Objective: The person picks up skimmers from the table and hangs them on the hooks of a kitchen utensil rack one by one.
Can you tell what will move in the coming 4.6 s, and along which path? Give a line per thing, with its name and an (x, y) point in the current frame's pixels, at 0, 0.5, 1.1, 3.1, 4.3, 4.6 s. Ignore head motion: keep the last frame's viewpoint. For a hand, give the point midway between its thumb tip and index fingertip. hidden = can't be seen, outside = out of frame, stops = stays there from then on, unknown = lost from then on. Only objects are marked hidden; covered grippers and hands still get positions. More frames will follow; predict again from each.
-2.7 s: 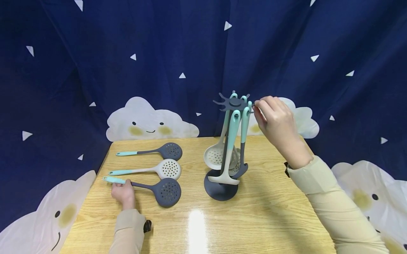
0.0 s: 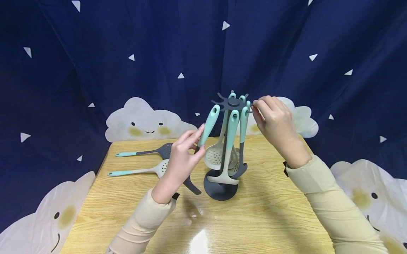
dark gray skimmer with mint handle: (197, 150) (201, 150) (207, 150) (213, 150) stops
left hand: (205, 135) (209, 135) (214, 136) (217, 135) (150, 151) (141, 162)

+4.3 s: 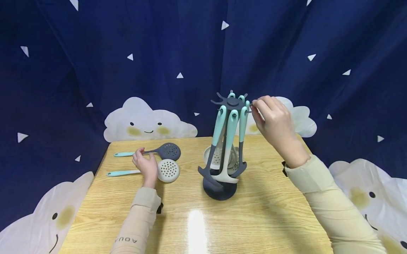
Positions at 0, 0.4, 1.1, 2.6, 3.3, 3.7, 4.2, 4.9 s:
white skimmer with mint handle: (150, 170) (150, 170) (148, 170) (149, 170) (153, 156) (160, 143) (173, 135) (190, 136)
left hand: (149, 151) (140, 162) (135, 170) (138, 167) (150, 148) (160, 137) (173, 130) (190, 133)

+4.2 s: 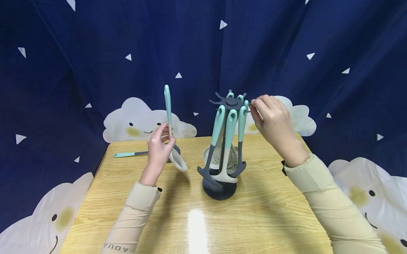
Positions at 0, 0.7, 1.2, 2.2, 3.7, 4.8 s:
white skimmer with mint handle: (170, 135) (187, 137) (193, 140) (201, 141) (203, 144) (203, 144)
left hand: (172, 130) (189, 133) (196, 135) (203, 137) (205, 139) (201, 162)
right hand: (255, 104) (255, 104) (254, 105) (254, 105) (255, 107) (241, 175)

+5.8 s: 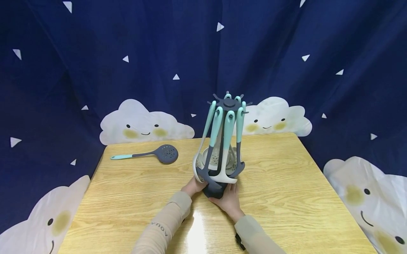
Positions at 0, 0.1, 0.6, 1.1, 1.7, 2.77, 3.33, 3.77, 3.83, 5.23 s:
dark gray skimmer with mint handle: (209, 152) (209, 152) (209, 152) (209, 152) (211, 153) (215, 155) (219, 156) (221, 157) (222, 157) (228, 158)
white skimmer with mint handle: (201, 145) (201, 145) (201, 145) (201, 145) (201, 146) (204, 148) (205, 151) (206, 152) (206, 152) (211, 156)

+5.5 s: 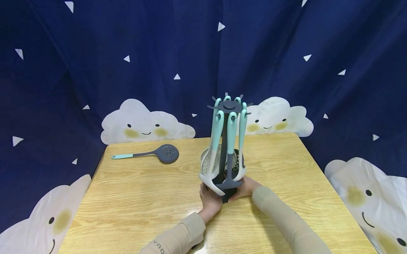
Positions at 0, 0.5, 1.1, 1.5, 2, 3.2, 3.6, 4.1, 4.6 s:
left hand: (219, 187) (218, 187) (216, 190) (213, 189) (196, 182) (149, 154) (149, 153) (146, 153) (145, 154)
right hand: (229, 188) (229, 188) (229, 188) (235, 190) (255, 160) (259, 109) (254, 106) (253, 103) (251, 104)

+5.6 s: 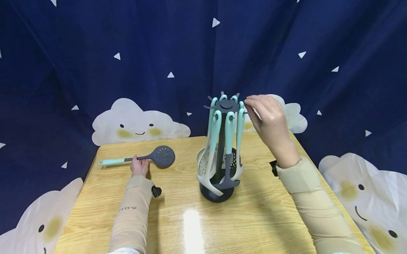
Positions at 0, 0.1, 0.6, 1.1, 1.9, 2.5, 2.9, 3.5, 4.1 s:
dark gray skimmer with mint handle: (144, 157) (145, 157) (149, 154) (153, 149) (165, 134) (172, 133) (178, 136) (182, 141) (188, 146)
left hand: (140, 155) (139, 154) (145, 148) (153, 144) (169, 136) (176, 135) (180, 139) (184, 144) (190, 149)

